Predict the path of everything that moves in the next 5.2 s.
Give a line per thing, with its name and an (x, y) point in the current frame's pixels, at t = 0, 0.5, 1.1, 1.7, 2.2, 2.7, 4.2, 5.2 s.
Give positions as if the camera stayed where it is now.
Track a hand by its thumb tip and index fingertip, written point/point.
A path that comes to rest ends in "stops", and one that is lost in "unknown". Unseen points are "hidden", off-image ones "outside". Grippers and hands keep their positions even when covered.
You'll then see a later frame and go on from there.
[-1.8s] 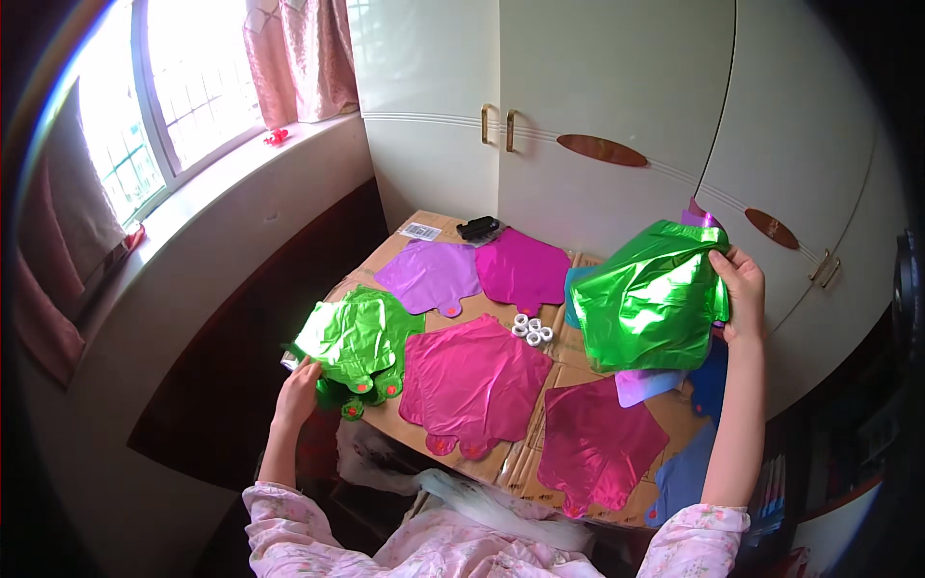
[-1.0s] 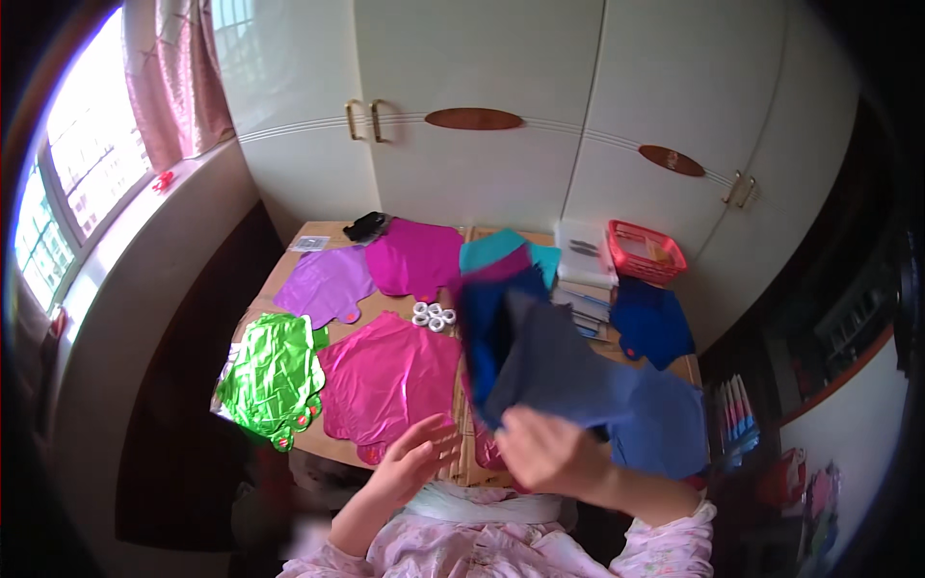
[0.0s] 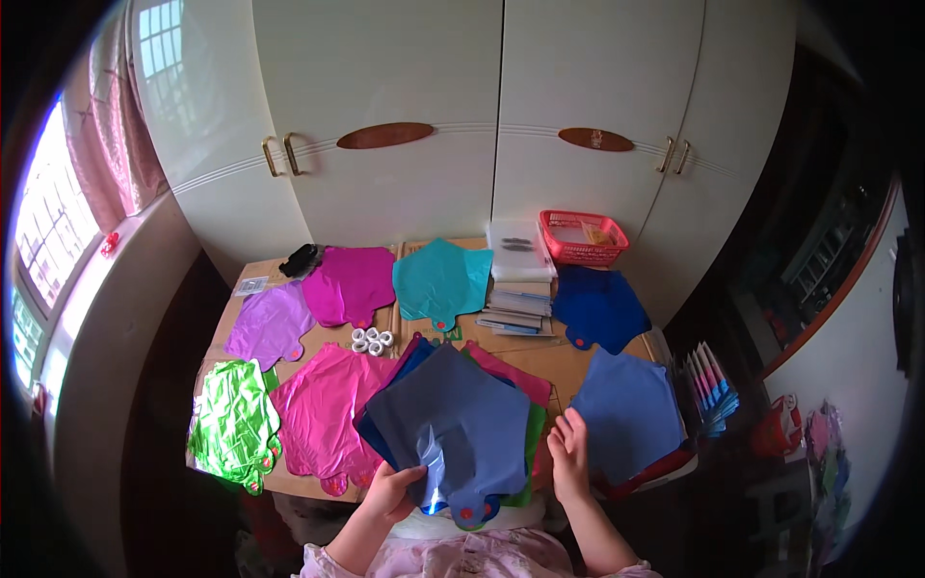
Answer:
stack of multicoloured foil star balloons: (454, 429) (469, 427) (485, 421) (465, 422) (462, 425) (465, 455) (476, 453) (475, 454)
left hand: (424, 468)/(424, 447) (434, 463)/(438, 443) (438, 438)/(425, 413) (448, 527)/(451, 517) (478, 512)/(492, 512) (478, 517)/(494, 523) (464, 495)/(491, 512) (477, 516)/(496, 525)
right hand: (548, 435)/(565, 409) (541, 413)/(546, 379) (538, 384)/(542, 367) (512, 379)/(513, 361) (475, 374)/(483, 348) (493, 423)/(501, 394) (468, 370)/(478, 374) (478, 383)/(479, 382)

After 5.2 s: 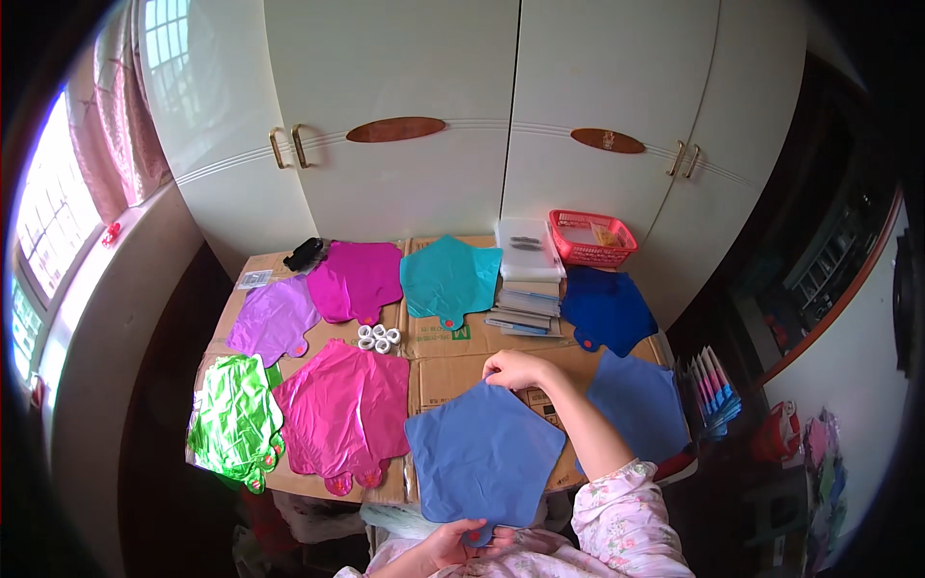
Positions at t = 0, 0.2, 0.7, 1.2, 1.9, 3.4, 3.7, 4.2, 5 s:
stack of multicoloured foil star balloons: (483, 455) (481, 455) (478, 452) (476, 448) (477, 442) (476, 454) (478, 455) (480, 455) (475, 394)
left hand: (483, 517)/(501, 526) (480, 512)/(497, 523) (477, 502)/(491, 517) (473, 494)/(495, 511) (478, 498)/(489, 514) (476, 504)/(492, 521) (478, 508)/(495, 523) (482, 507)/(492, 519) (484, 451)/(496, 461)
right hand: (487, 383)/(487, 382) (487, 383)/(486, 381) (481, 375)/(484, 376) (473, 364)/(480, 368) (496, 387)/(507, 390) (469, 386)/(473, 379) (473, 375)/(479, 378) (471, 373)/(483, 375) (464, 387)/(464, 372)

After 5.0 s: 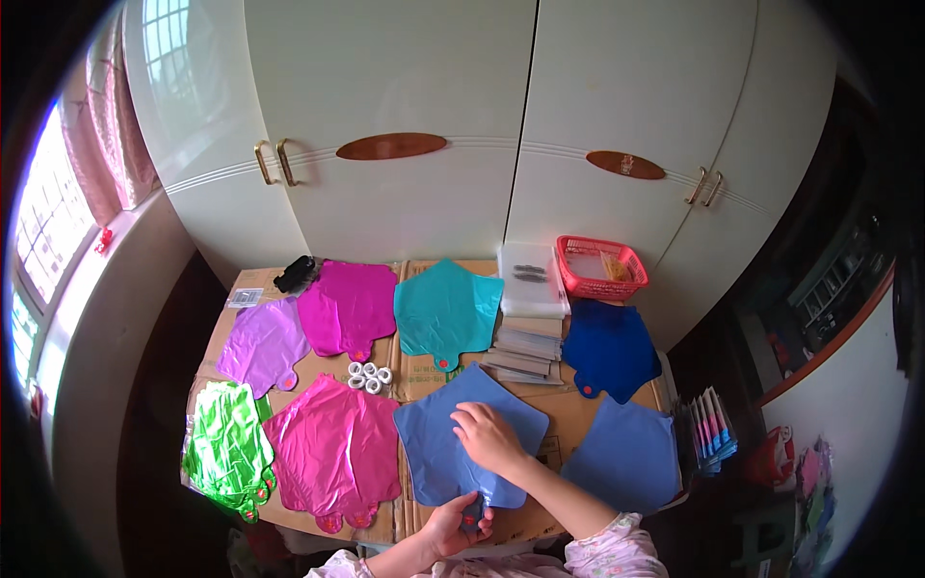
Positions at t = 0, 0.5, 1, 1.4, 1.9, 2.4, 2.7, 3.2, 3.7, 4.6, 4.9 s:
stack of multicoloured foil star balloons: (467, 438) (466, 440) (468, 443) (469, 445) (481, 444) (478, 446) (474, 447) (484, 445) stops
dark pink foil star balloon: hidden hidden hidden hidden (446, 413) (431, 427) (439, 425) (452, 421) (456, 429) (455, 449) (455, 450)
left hand: (474, 494)/(484, 505) (456, 495)/(467, 491) (426, 445)/(409, 439) (426, 449)/(410, 445) (452, 441)/(441, 441) (423, 469)/(420, 455) (428, 464)/(416, 449) (458, 454)/(455, 437) (473, 456)/(459, 442) (446, 459)/(452, 410) (444, 461)/(452, 409)
right hand: (456, 430)/(456, 415) (460, 429)/(458, 406) (452, 437)/(447, 408) (452, 438)/(450, 403) (453, 439)/(447, 409) (446, 444)/(443, 408) (444, 444)/(441, 407) (456, 441)/(451, 411) (468, 419)/(472, 410) (471, 422)/(474, 410) (469, 418)/(474, 403)

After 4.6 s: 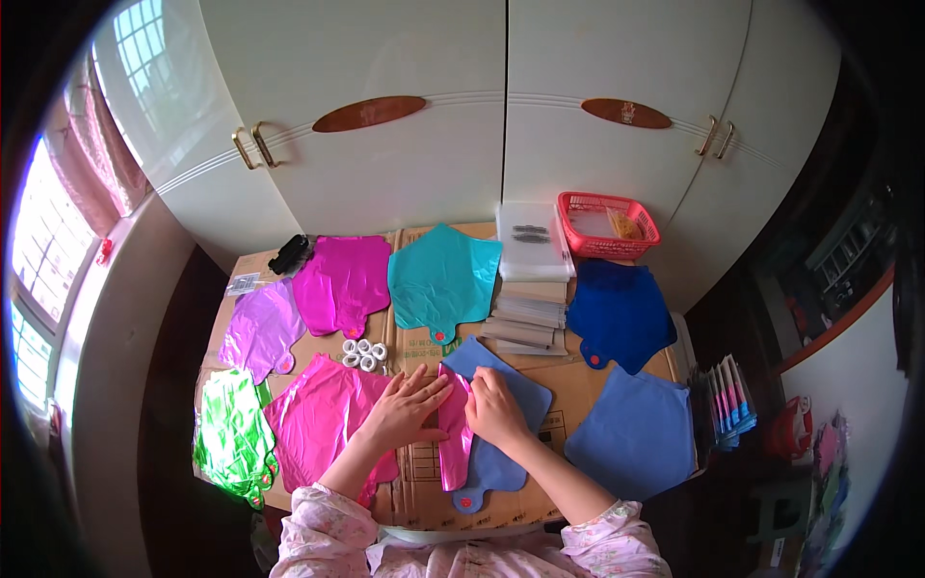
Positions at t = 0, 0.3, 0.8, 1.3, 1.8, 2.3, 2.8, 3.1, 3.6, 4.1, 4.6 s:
left hand: (446, 437)/(451, 385) (444, 439)/(450, 383) (444, 455)/(442, 399) (447, 458)/(436, 389) (456, 498)/(441, 430) (452, 471)/(439, 399) (443, 466)/(436, 388) (444, 467)/(438, 388) (434, 432)/(431, 397) (435, 419)/(415, 391) (429, 380)/(406, 363)
right hand: (471, 396)/(474, 384) (467, 394)/(471, 377) (462, 442)/(458, 417) (461, 448)/(457, 418) (462, 449)/(458, 417) (463, 457)/(458, 416) (469, 478)/(460, 416) (463, 469)/(449, 458) (469, 473)/(449, 458) (466, 476)/(449, 461) unknown

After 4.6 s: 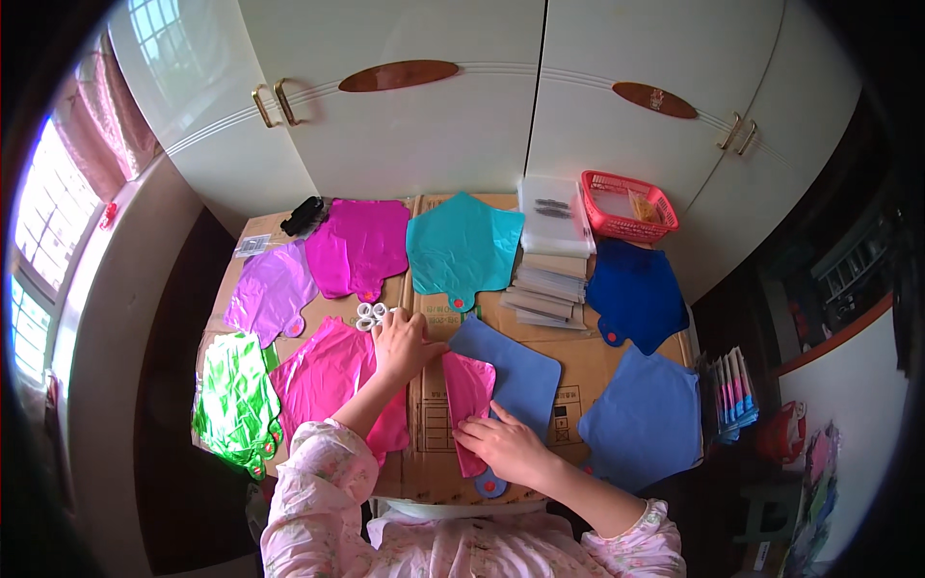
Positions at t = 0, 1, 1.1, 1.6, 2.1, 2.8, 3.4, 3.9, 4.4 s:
dark pink foil star balloon: (468, 403) (469, 400) (469, 401) (472, 403) (471, 409) (471, 412) (470, 413) (482, 393) (485, 394)
left hand: (443, 349)/(420, 330) (457, 468)/(463, 394) (458, 472)/(463, 396) (463, 458)/(469, 384) (469, 459)/(495, 395) (477, 462)/(490, 393) (477, 461)/(490, 391) (474, 460)/(471, 397) (468, 386)/(458, 377)

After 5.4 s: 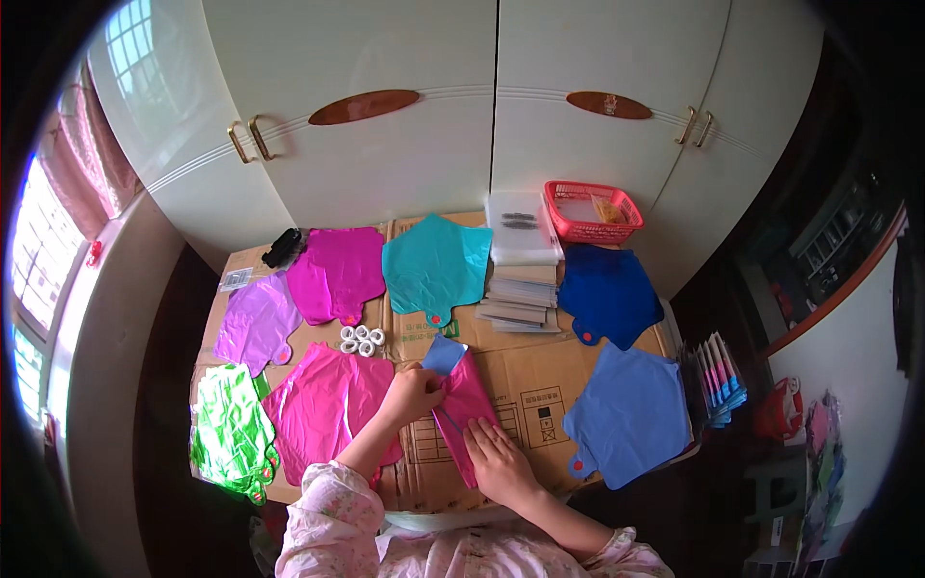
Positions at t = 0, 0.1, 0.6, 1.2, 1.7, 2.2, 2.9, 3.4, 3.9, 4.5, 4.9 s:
dark pink foil star balloon: (468, 406) (468, 406) (464, 393) (472, 412) (474, 424) (477, 424) (479, 428) (476, 423) (470, 414) stops
left hand: (441, 392)/(432, 390) (441, 392)/(432, 390) (474, 426)/(488, 411) (464, 391)/(468, 356) (471, 420)/(468, 352) (475, 420)/(469, 352) (475, 421)/(468, 352) (475, 421)/(467, 349) (450, 398)/(432, 345) (453, 427)/(428, 386) (453, 430)/(437, 420)
right hand: (476, 456)/(470, 431) (476, 456)/(470, 431) (477, 460)/(470, 433) (477, 459)/(468, 431) (494, 476)/(485, 459) (487, 391)/(496, 381) (510, 460)/(514, 426) (493, 454)/(489, 447) (484, 443)/(476, 422) (479, 449)/(468, 430) (482, 444)/(479, 425)

